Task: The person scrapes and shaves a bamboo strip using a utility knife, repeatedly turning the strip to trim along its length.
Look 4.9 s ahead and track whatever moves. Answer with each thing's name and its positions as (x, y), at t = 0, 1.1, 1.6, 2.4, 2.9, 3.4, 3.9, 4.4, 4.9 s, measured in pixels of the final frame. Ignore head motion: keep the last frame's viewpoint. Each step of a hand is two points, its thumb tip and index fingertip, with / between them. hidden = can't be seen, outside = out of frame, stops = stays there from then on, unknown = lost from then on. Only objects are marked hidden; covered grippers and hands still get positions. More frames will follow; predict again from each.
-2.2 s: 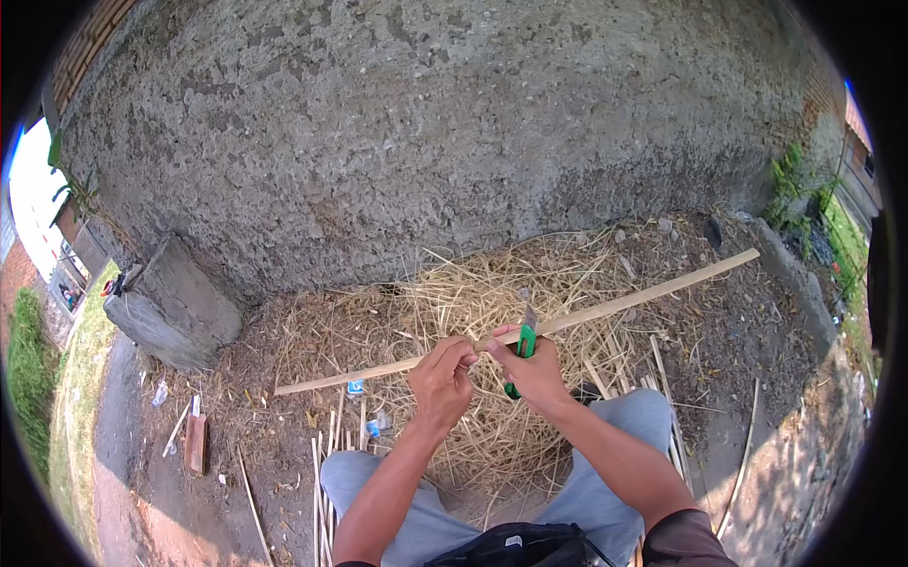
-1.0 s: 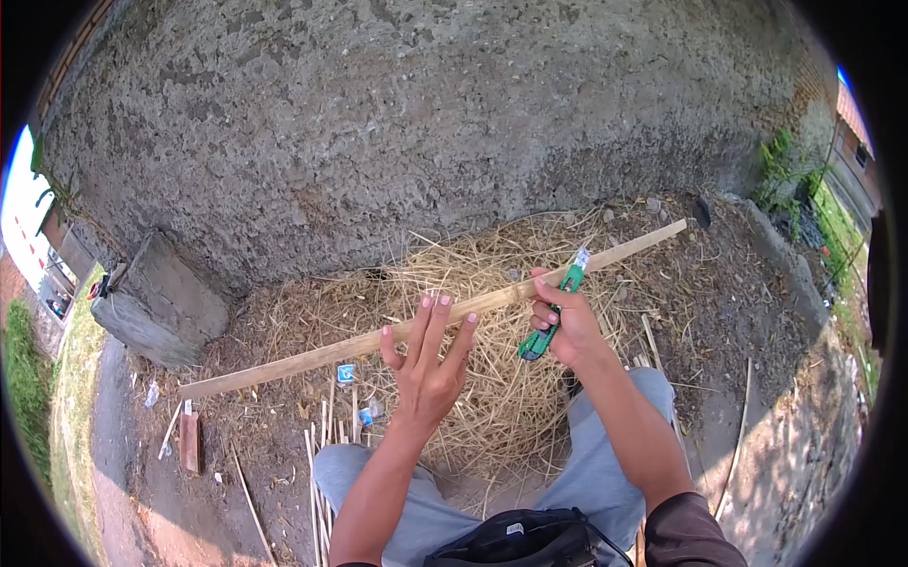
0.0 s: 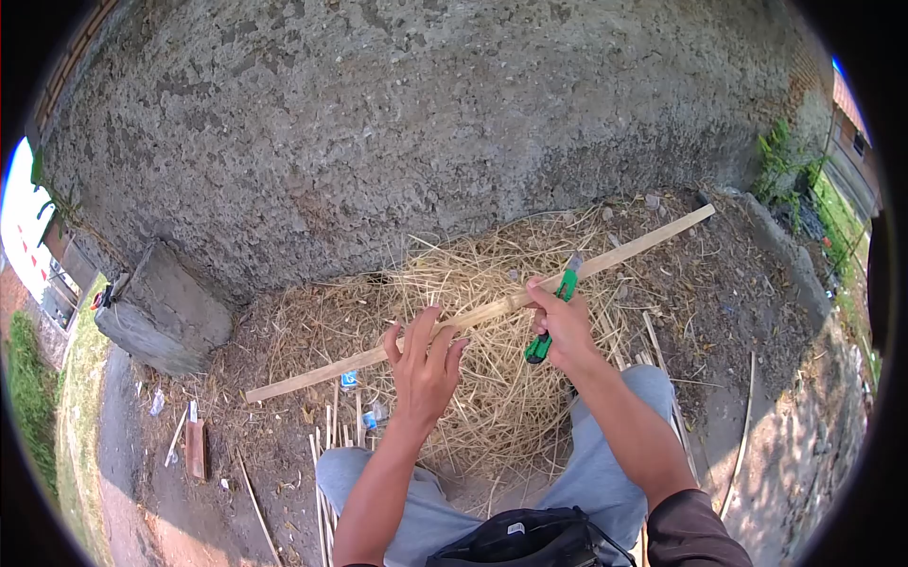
long flat bamboo strip: (504, 306) (529, 296) (516, 305) (550, 272) (547, 254) (521, 281) (520, 294) (515, 296) (548, 274)
green utility knife: (555, 310) (561, 302) (554, 305) (618, 268) (617, 273) (582, 284) (565, 292) (553, 298) (576, 289)
left hand: (460, 343)/(451, 330) (443, 341)/(454, 335) (437, 339)/(446, 335) (375, 317)/(368, 325) (416, 327)/(398, 318) (426, 318)/(417, 304) (417, 325)/(424, 331) (415, 317)/(422, 336) (396, 319)/(396, 325)
right hand: (533, 283)/(532, 287) (521, 288)/(525, 296) (513, 293)/(516, 301) (601, 232)/(599, 250) (604, 231)/(603, 251) (556, 259)/(555, 270) (535, 275)/(536, 286) (519, 286)/(520, 294) (545, 265)/(544, 276)

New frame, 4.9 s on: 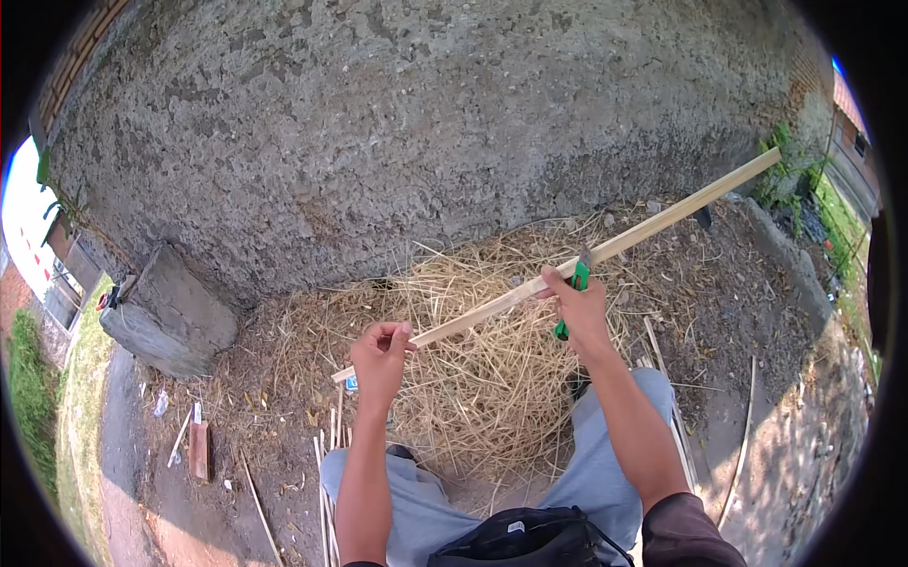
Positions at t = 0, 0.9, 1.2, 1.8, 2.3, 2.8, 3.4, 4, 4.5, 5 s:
long flat bamboo strip: (548, 279) (526, 287) (521, 287) (527, 286) (527, 286) (527, 286) (543, 276) (541, 280) (554, 276) (533, 300)
green utility knife: (575, 293) (577, 294) (574, 294) (579, 296) (581, 293) (580, 295) (586, 291) (579, 294) (579, 293) (554, 312)
left hand: (402, 323)/(402, 328) (409, 319)/(420, 323) (390, 319)/(409, 320) (377, 320)/(396, 322) (368, 326)/(382, 328) (377, 319)/(385, 323) (392, 331)/(395, 332) (391, 331)/(395, 330) (403, 321)/(407, 333) (472, 344)/(466, 323)
right hand: (545, 271)/(544, 282) (554, 268)/(549, 281) (552, 269)/(550, 283) (556, 267)/(552, 281) (557, 269)/(553, 279) (556, 270)/(551, 282) (561, 264)/(558, 277) (555, 271)/(549, 278) (556, 270)/(549, 282) (529, 295)/(525, 307)

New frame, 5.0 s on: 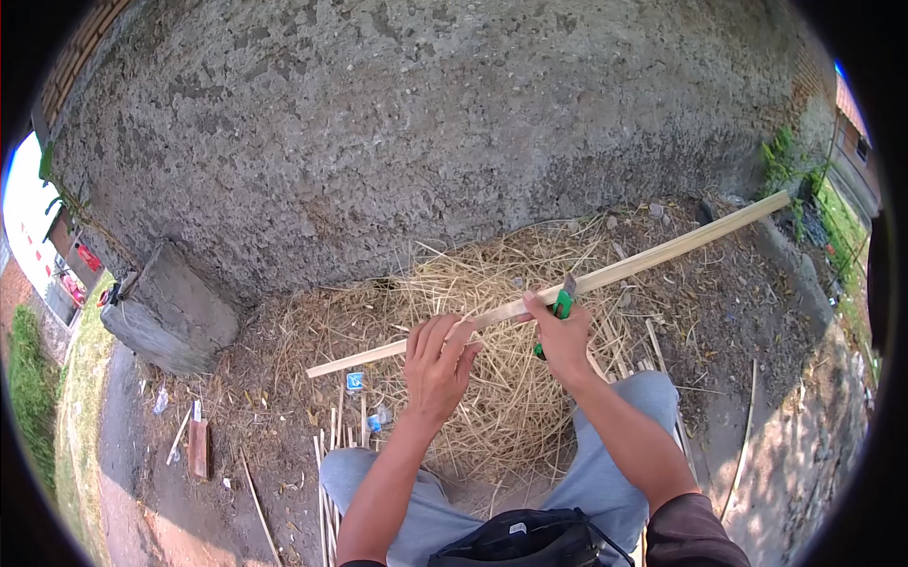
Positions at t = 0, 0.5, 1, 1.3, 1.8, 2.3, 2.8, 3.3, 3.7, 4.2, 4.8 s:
long flat bamboo strip: (536, 301) (532, 306) (525, 314) (517, 311) (520, 311) (500, 322) (465, 347) (468, 370) (457, 382) (455, 426) (439, 461)
green utility knife: (558, 313) (545, 322) (540, 327) (549, 318) (548, 320) (535, 326) (561, 287) (499, 363) (497, 370) (513, 352) (501, 347)
left hand: (475, 345)/(470, 323) (475, 345)/(480, 335) (462, 345)/(472, 339) (439, 332)/(443, 326) (438, 336)/(440, 316) (463, 348)/(459, 337) (446, 377)/(429, 388) (462, 386)/(464, 407) (461, 394)/(452, 409) (458, 448)/(443, 455) (438, 487)/(425, 494)
right hand: (533, 296)/(529, 308) (516, 307)/(512, 324) (512, 313)/(509, 329) (524, 302)/(522, 313) (523, 303)/(521, 317) (507, 313)/(505, 322) (550, 293)/(546, 281) (497, 366)/(503, 362) (507, 375)/(510, 369) (524, 353)/(527, 352) (515, 355)/(515, 353)

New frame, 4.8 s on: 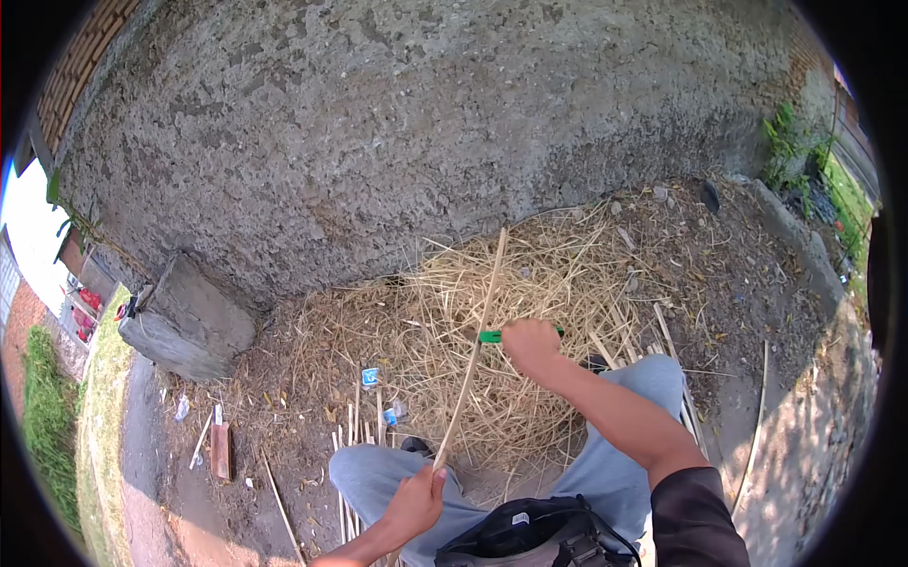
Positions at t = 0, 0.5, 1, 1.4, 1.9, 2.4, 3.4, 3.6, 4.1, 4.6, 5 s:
long flat bamboo strip: (444, 447) (450, 484) (446, 477) (443, 471) (459, 425) (472, 425) (449, 424) (449, 425) (451, 430) (443, 456) (439, 471)
green utility knife: (502, 336) (575, 284) (557, 321) (537, 359) (497, 404) (506, 382) (486, 396) (486, 392) (482, 380) (496, 363) (496, 357)
left hand: (442, 471)/(431, 479) (436, 519)/(429, 520) unknown
right hand: (516, 343)/(516, 341) (580, 290)/(581, 289) unknown

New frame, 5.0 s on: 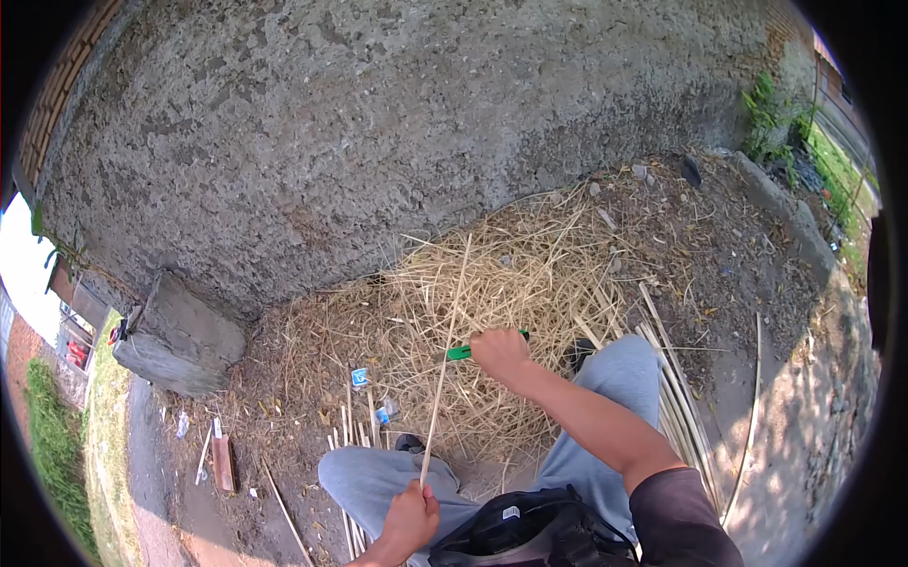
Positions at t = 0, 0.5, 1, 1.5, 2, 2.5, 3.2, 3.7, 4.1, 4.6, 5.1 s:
long flat bamboo strip: (424, 468) (419, 509) (367, 532) (394, 460) (421, 389) (433, 343) (430, 350) (424, 376) (422, 380) (431, 385) (435, 382)
green utility knife: (474, 350) (521, 314) (567, 288) (553, 280) (532, 278) (556, 257) (562, 260) (505, 279) (456, 365) (466, 370) (467, 373)
left hand: (431, 499)/(424, 497) (414, 539)/(411, 535) outside (395, 527)/(389, 536) (387, 473)/(378, 482) (396, 385)/(383, 388) (419, 382)/(393, 368) (433, 391)/(422, 412) (445, 393)/(429, 414) (439, 397)/(426, 404) (449, 394)/(442, 395)
right hand: (483, 351)/(486, 350) (529, 319)/(528, 320) (576, 297)/(579, 291) (516, 287)/(541, 301) (500, 268)/(502, 289) (524, 244)/(527, 260) (539, 233)/(540, 249) (508, 286)/(508, 273) (459, 373)/(460, 358) (478, 377)/(480, 368) (476, 375)/(474, 369)

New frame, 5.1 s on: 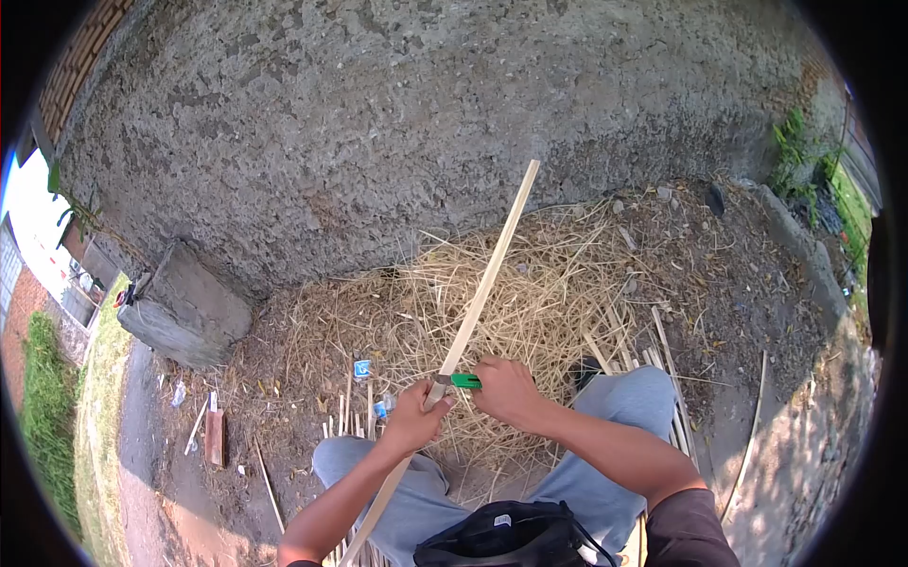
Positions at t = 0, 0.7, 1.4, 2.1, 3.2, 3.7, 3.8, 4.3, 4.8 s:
long flat bamboo strip: (438, 387) (444, 385) (439, 390) (432, 391) (400, 496) (375, 539) (375, 540) (374, 524) (421, 461)
green utility knife: (472, 381) (484, 357) (479, 359) (477, 364) (524, 326) (542, 335) (542, 336) (535, 325) (494, 350)
left hand: (451, 400)/(444, 401) (462, 407)/(440, 386) (451, 412)/(435, 426) (440, 407)/(431, 420) (396, 522)/(389, 526) outside outside (372, 560)/(365, 552) (406, 489)/(417, 494)
right hand: (481, 384)/(480, 378) (458, 373)/(463, 378) (461, 382)/(473, 374) (480, 363)/(485, 364) (522, 327)/(525, 331) (539, 332)/(541, 333) (538, 336)/(541, 337) (536, 336)/(541, 335) (498, 354)/(497, 351)

